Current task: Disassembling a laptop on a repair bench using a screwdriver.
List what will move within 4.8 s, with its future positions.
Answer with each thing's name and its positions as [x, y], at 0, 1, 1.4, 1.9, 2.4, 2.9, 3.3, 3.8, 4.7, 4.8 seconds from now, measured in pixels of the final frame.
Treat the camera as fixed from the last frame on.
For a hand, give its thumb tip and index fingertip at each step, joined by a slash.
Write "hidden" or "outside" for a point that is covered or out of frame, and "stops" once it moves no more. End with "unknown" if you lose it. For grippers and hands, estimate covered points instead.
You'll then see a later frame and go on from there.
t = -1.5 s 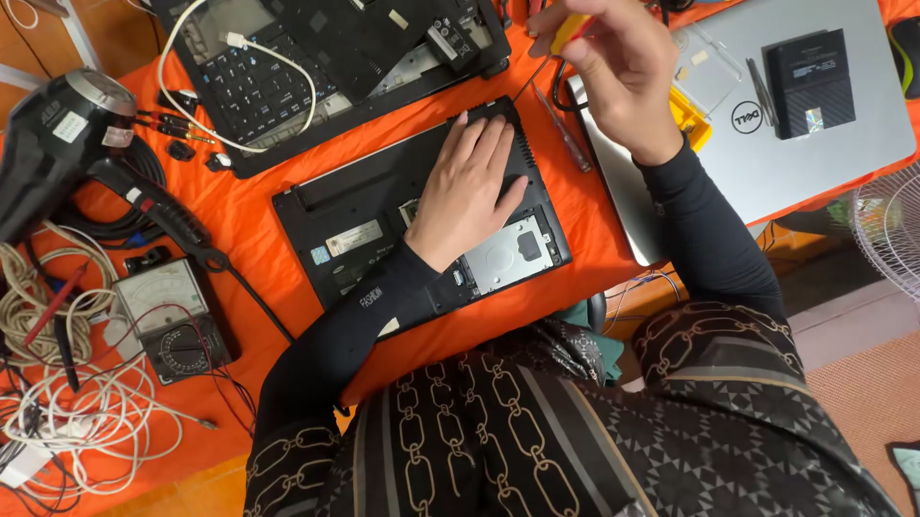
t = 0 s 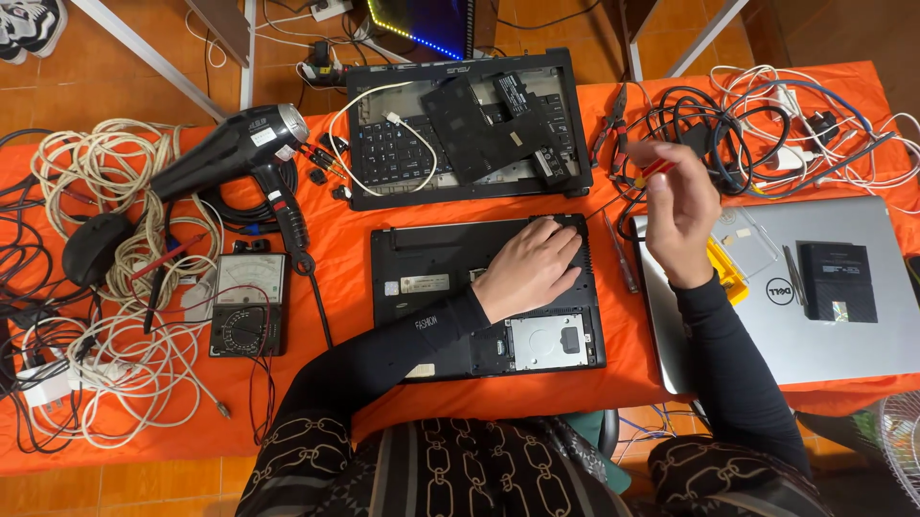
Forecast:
right hand: [651, 175]/[656, 148] [655, 172]/[655, 143] [640, 177]/[653, 147] [650, 166]/[654, 135] [644, 167]/[648, 138] [641, 168]/[653, 144] [641, 169]/[658, 145] [633, 176]/[652, 157] stops

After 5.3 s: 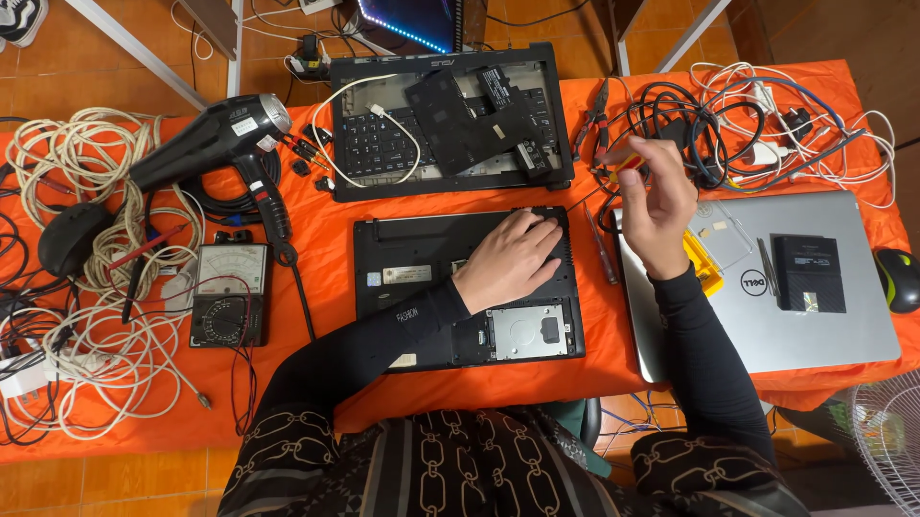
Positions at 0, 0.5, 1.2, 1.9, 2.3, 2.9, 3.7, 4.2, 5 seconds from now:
right hand: [622, 169]/[630, 141] [615, 169]/[626, 143] [607, 175]/[624, 150] [621, 166]/[628, 139] [605, 176]/[630, 153] [607, 171]/[629, 155] [602, 179]/[616, 164] [603, 182]/[620, 166] [622, 174]/[623, 146]

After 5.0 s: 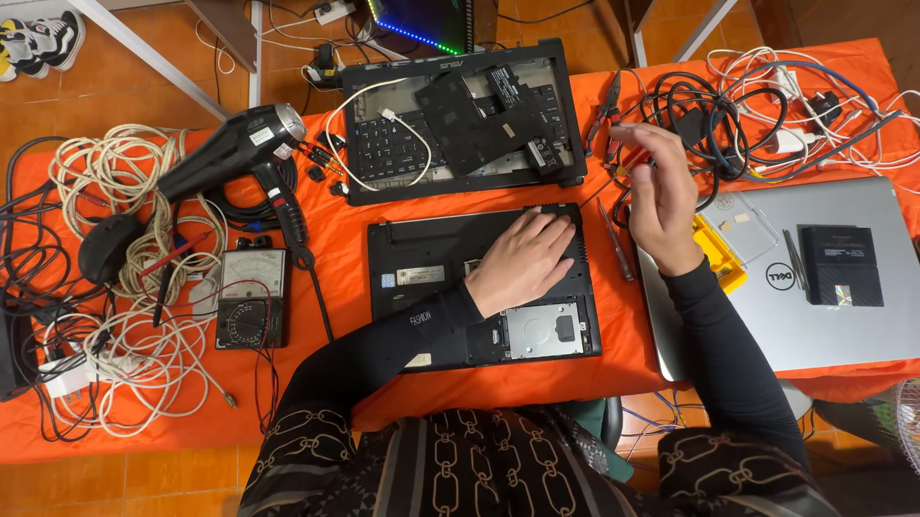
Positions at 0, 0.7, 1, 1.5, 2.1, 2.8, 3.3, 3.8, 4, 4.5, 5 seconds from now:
right hand: [635, 161]/[635, 133] [635, 160]/[639, 137] [637, 157]/[641, 138] [619, 167]/[638, 146] [618, 171]/[647, 148] [619, 167]/[639, 146] [616, 172]/[639, 152] [622, 170]/[636, 153] [631, 167]/[633, 145] stops

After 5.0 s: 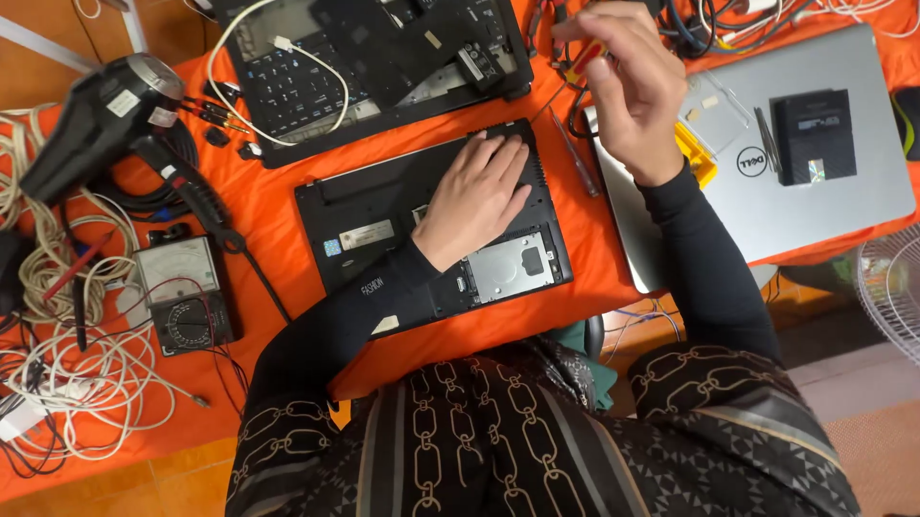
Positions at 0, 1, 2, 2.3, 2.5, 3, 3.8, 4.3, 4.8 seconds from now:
yellow and red screwdriver: [569, 79] [561, 82] [560, 81] [560, 80] [559, 81] [553, 90] [555, 89] [554, 93] [636, 26]
right hand: [587, 59]/[579, 22] [576, 53]/[579, 32] [566, 60]/[576, 45] [573, 58]/[573, 37] [564, 67]/[570, 47] [555, 72]/[559, 56] [562, 72]/[562, 51] [558, 79]/[565, 47] outside

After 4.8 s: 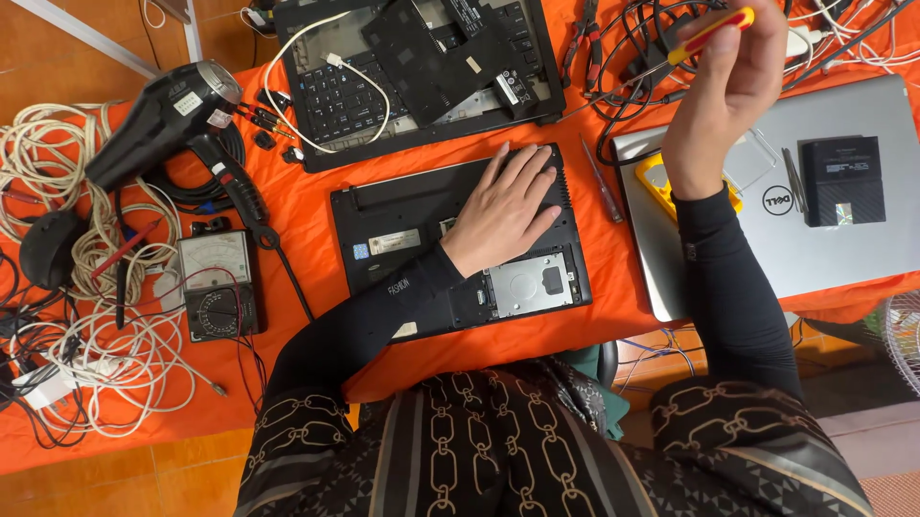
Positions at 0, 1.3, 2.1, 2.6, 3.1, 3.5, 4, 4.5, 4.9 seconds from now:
yellow and red screwdriver: [678, 55] hidden hidden [888, 213] [837, 222] [852, 222] [848, 206] [827, 188] [810, 199]
left hand: [557, 211]/[547, 169] [549, 197]/[535, 146] [550, 205]/[538, 146] [366, 228]/[353, 195] [356, 255]/[338, 214] [355, 244]/[344, 214] [354, 242]/[348, 217] [356, 234]/[351, 207] [357, 234]/[353, 208]

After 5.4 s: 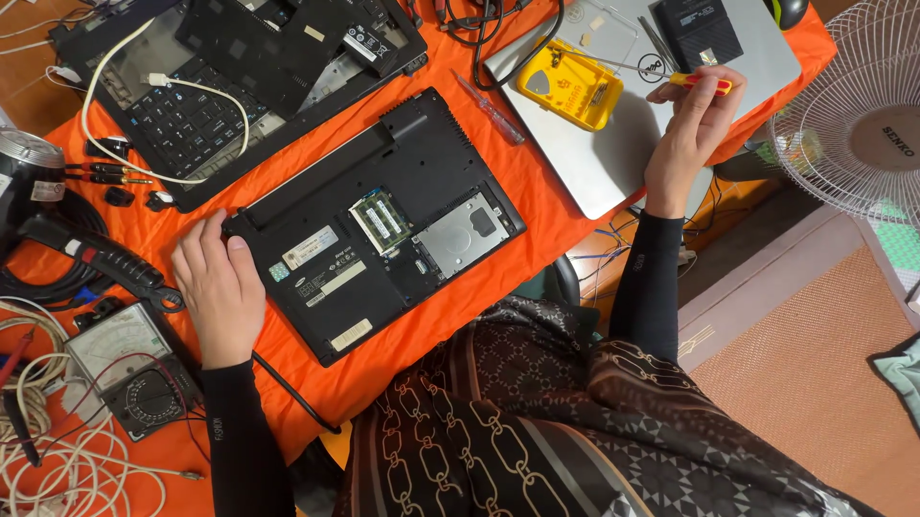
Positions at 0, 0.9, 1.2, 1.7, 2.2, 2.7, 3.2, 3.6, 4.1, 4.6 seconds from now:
yellow and red screwdriver: [663, 76] [657, 73] [657, 73] [655, 73] [670, 71] [669, 45] [700, 71] [657, 90] [656, 90] [668, 90]
left hand: [238, 242]/[224, 214] [238, 245]/[223, 219] [239, 246]/[223, 219] [240, 246]/[226, 219] [237, 246]/[218, 219] [259, 229]/[220, 198] [264, 241]/[226, 231] stops
right hand: [710, 80]/[699, 75] [708, 79]/[695, 73] [707, 76]/[693, 75] [701, 78]/[693, 72] [722, 79]/[712, 70] [738, 46]/[713, 49] [759, 84]/[739, 79] [693, 107]/[692, 100] [690, 102]/[688, 96] [715, 103]/[703, 98]

